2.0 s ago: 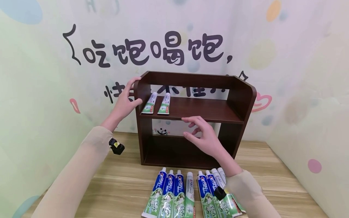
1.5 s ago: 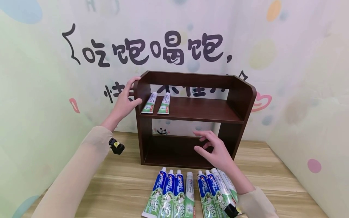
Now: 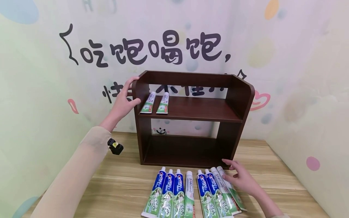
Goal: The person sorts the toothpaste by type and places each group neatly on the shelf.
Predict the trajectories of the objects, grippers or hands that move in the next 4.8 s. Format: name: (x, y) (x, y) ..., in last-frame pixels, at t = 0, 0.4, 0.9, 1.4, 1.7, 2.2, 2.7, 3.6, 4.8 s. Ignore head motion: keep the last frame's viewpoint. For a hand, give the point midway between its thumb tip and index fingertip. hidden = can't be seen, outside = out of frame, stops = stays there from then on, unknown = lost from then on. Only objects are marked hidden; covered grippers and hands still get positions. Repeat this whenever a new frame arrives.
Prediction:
white and green toothpaste tube: (231, 189) (231, 189) (231, 189) (231, 189) (232, 189) (235, 190) (236, 192) (239, 194) (233, 182)
right hand: (222, 167) (224, 171) (225, 174) (224, 178) (224, 179) (225, 182) (226, 184) (229, 187) (223, 176)

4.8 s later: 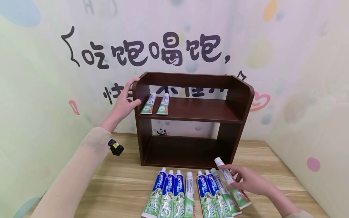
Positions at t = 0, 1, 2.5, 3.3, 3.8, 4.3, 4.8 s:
white and green toothpaste tube: (232, 182) (222, 175) (195, 138) (189, 123) (185, 113) (183, 103) (185, 100)
right hand: (223, 177) (214, 170) (189, 133) (183, 118) (181, 106) (179, 100) (182, 97)

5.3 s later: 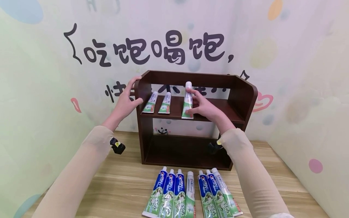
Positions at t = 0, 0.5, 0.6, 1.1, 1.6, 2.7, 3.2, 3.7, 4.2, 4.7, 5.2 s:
right hand: (185, 100) (185, 101) (185, 101) (183, 103) (183, 106) (182, 108) (182, 107) (182, 106) (184, 103) (188, 103) (198, 113)

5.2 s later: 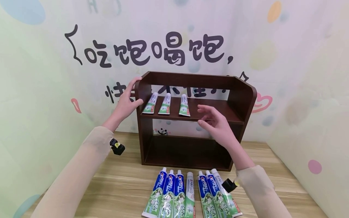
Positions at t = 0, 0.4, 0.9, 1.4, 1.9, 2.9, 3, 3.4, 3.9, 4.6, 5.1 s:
right hand: (197, 114) (203, 128) (206, 144) (212, 154) (216, 161) (221, 179) (221, 181) (219, 184) (218, 185) (220, 183) (221, 184)

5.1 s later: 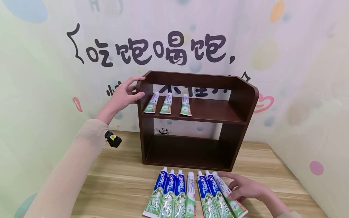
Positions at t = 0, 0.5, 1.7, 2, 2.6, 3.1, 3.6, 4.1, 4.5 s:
white and green toothpaste tube: (228, 194) (230, 194) (224, 171) (222, 164) (218, 148) (214, 135) (212, 120) (211, 108) (209, 103)
right hand: (222, 184) (223, 183) (220, 160) (218, 154) (214, 139) (210, 127) (210, 112) (211, 100) (208, 96)

